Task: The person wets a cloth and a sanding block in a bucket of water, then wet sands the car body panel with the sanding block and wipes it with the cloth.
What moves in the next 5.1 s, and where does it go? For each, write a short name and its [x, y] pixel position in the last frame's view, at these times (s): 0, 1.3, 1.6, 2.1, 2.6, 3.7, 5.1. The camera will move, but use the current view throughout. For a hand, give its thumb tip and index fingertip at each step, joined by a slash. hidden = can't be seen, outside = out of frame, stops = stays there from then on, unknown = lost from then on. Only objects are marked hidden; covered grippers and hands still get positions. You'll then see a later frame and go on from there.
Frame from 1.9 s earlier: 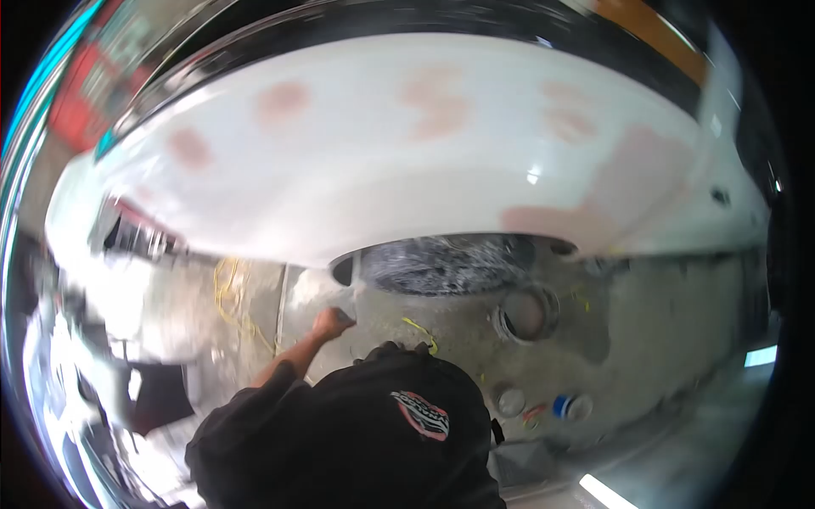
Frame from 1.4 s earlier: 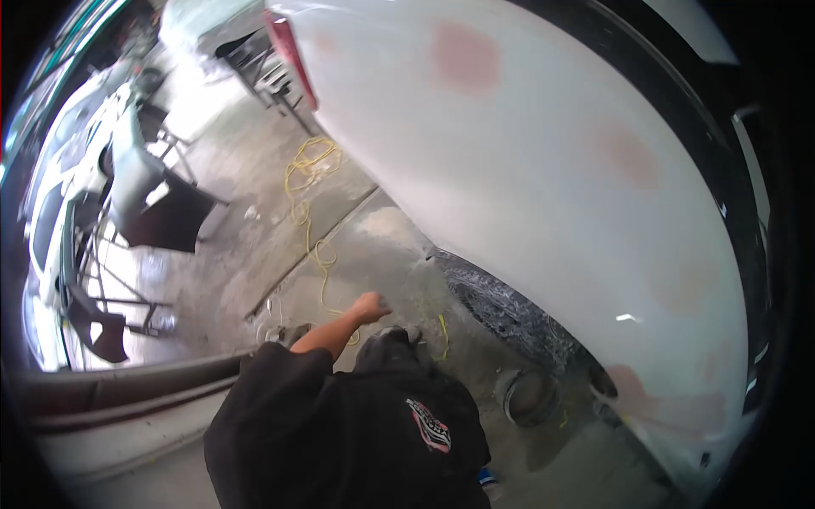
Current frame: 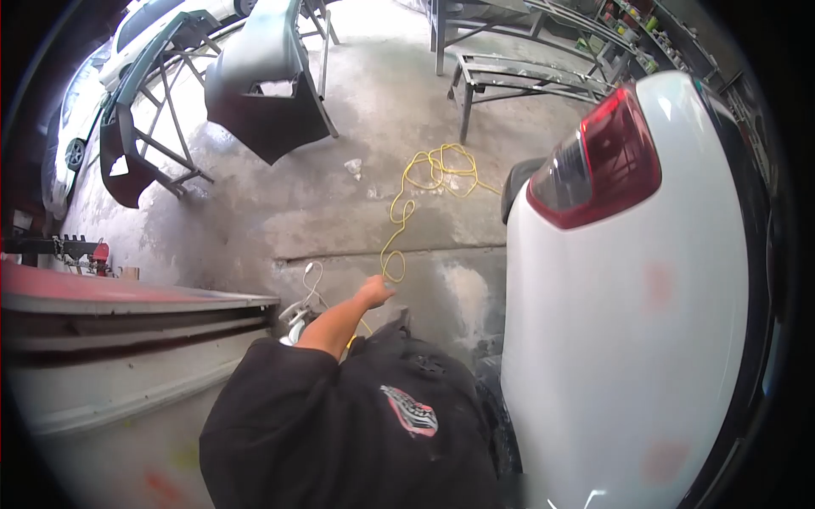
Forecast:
left hand: [394, 292]/[386, 282] [551, 33]/[554, 32] [513, 59]/[516, 60] [513, 55]/[516, 56] [617, 47]/[620, 46] [534, 77]/[526, 76] [471, 175]/[471, 191]
right hand: [477, 367]/[474, 374] [474, 109]/[476, 127] [489, 96]/[490, 115] [506, 108]/[504, 128] [526, 150]/[513, 170] [549, 107]/[529, 113] [398, 95]/[397, 95]

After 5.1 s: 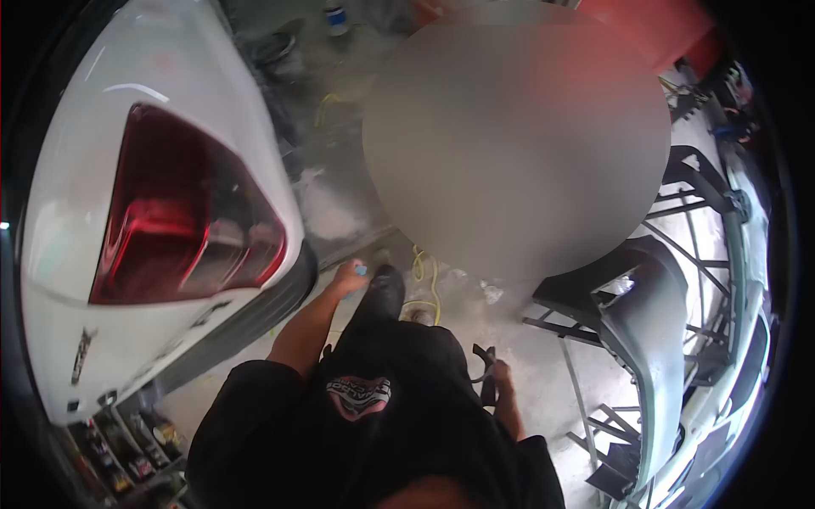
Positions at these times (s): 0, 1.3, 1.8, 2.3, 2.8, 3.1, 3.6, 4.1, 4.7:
blue cloth: [360, 270] [320, 121] [291, 15] [277, 33] [271, 43] [282, 53] [272, 35] [260, 15] outside
long black sanding block: [489, 377] [438, 40] [305, 11] [288, 20] [304, 55] [304, 32] [306, 31] [306, 45] [261, 15]
left hand: [359, 282]/[353, 267] [322, 116]/[318, 116] outside/[303, 6] [272, 20]/[279, 33] [276, 41]/[268, 44] [285, 52]/[279, 52] [283, 66]/[280, 71] [253, 14]/[259, 16] outside
right hand: [483, 360]/[485, 364] [431, 18]/[437, 20] outside/[304, 7] [280, 11]/[283, 22] [296, 55]/[299, 62] [299, 35]/[304, 40] [302, 32]/[308, 37] [301, 45]/[302, 51] [252, 10]/[254, 18]

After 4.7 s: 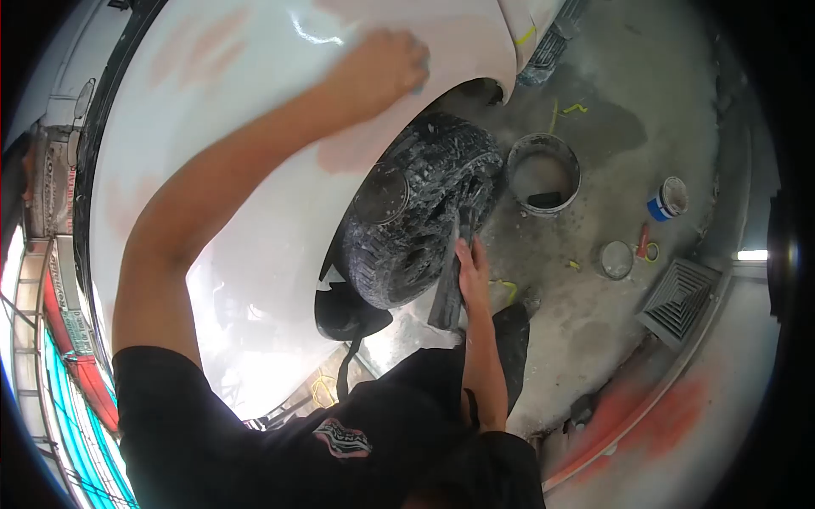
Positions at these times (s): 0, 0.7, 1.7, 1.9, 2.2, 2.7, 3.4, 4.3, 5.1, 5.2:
blue cloth: [418, 70] [196, 70] [225, 32] [224, 31] [223, 29] [226, 27] [227, 27] [221, 33] stops
long black sanding block: [453, 270] [386, 168] [405, 138] [359, 182] [380, 157] [374, 163] [435, 110] [410, 134] [394, 149] [384, 161]
left hand: [401, 80]/[415, 70] [188, 84]/[216, 62] [222, 41]/[243, 11] [227, 45]/[248, 15] [223, 41]/[248, 12] [223, 41]/[248, 11] [218, 43]/[250, 12] [233, 40]/[241, 19] stops
right hand: [459, 240]/[467, 229] [369, 153]/[412, 122] [412, 107]/[449, 87] [344, 176]/[381, 134] [375, 137]/[417, 105] [363, 145]/[403, 109] [441, 74]/[474, 65] [403, 110]/[442, 86] [392, 114]/[434, 95] [385, 127]/[427, 106]

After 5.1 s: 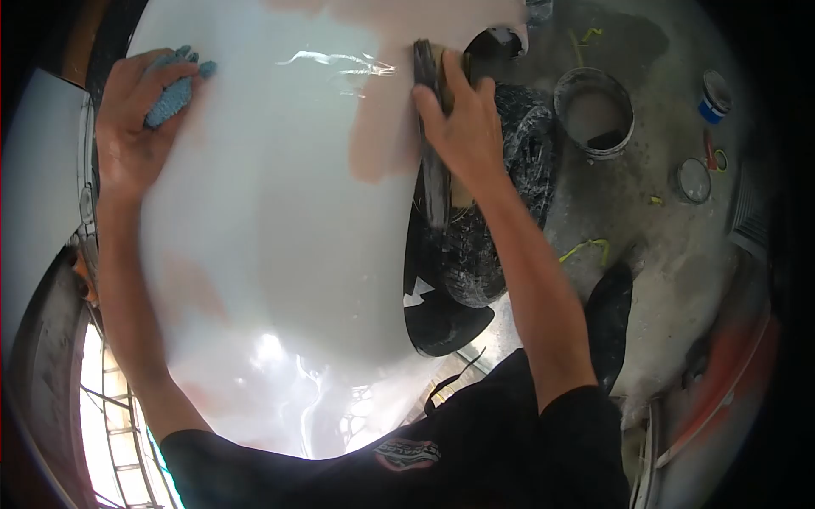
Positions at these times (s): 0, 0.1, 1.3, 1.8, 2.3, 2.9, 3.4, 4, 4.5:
long black sanding block: [437, 134] [432, 151] [455, 126] [449, 132] [426, 165] [427, 188] [416, 189] [416, 192] [408, 228]
right hand: [417, 93]/[454, 56] [416, 110]/[452, 71] [436, 84]/[464, 53] [431, 98]/[458, 66] [412, 154]/[437, 100] [409, 200]/[441, 141] [397, 188]/[424, 129] [399, 194]/[427, 138] [384, 239]/[405, 182]

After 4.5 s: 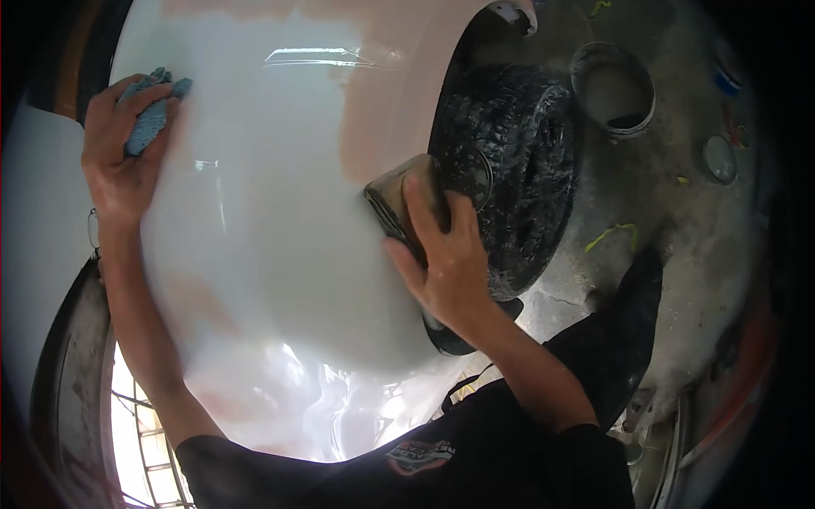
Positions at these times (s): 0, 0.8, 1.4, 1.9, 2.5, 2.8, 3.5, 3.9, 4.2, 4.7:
long black sanding block: [414, 232] [410, 235] [451, 113] [464, 67] [427, 136] [468, 58] [455, 97] [434, 135] [443, 80] [439, 99]
right hand: [390, 244]/[406, 181] [392, 225]/[407, 162] [429, 68]/[460, 30] [438, 21]/[468, 1] [408, 88]/[445, 40] [445, 12]/outside [439, 79]/[465, 38] [410, 111]/[440, 55] [421, 48]/[450, 7] [415, 82]/[435, 34]

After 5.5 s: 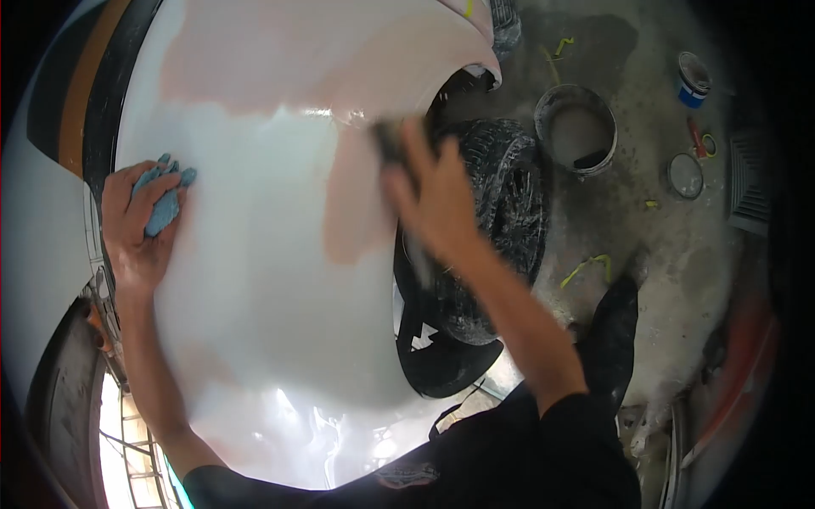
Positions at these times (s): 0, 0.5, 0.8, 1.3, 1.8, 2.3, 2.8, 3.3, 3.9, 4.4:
long black sanding block: [407, 197] [380, 276] [395, 220] [387, 291] [394, 272] [387, 265] [405, 209] [411, 196] [394, 219] [406, 165]
right hand: [391, 181]/[412, 129] [371, 286]/[378, 235] [381, 204]/[399, 150] [372, 293]/[377, 241] [384, 290]/[387, 242] [375, 277]/[390, 221] [380, 202]/[401, 150] [395, 167]/[421, 125] [371, 197]/[397, 141] [387, 140]/[416, 97]

